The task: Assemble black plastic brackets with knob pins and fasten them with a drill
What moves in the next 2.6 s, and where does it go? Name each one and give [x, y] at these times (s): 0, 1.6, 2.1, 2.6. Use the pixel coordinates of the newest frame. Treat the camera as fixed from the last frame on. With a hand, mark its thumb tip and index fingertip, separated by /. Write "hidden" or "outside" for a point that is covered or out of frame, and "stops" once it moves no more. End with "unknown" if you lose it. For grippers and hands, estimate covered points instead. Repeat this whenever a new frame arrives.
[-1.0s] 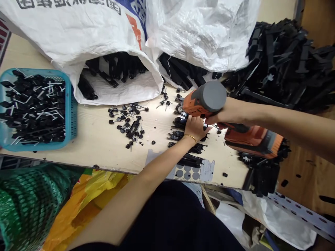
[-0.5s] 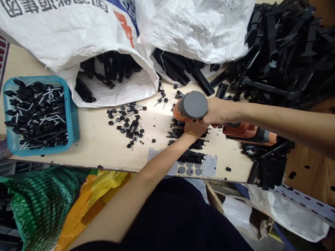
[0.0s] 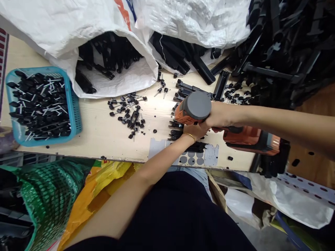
orange and gray cordless drill: [197, 111] hidden [255, 91] [249, 99]
left hand: [207, 126]/[204, 123] [198, 143]/[200, 130] [201, 101]/[201, 85] [200, 101]/[200, 86]

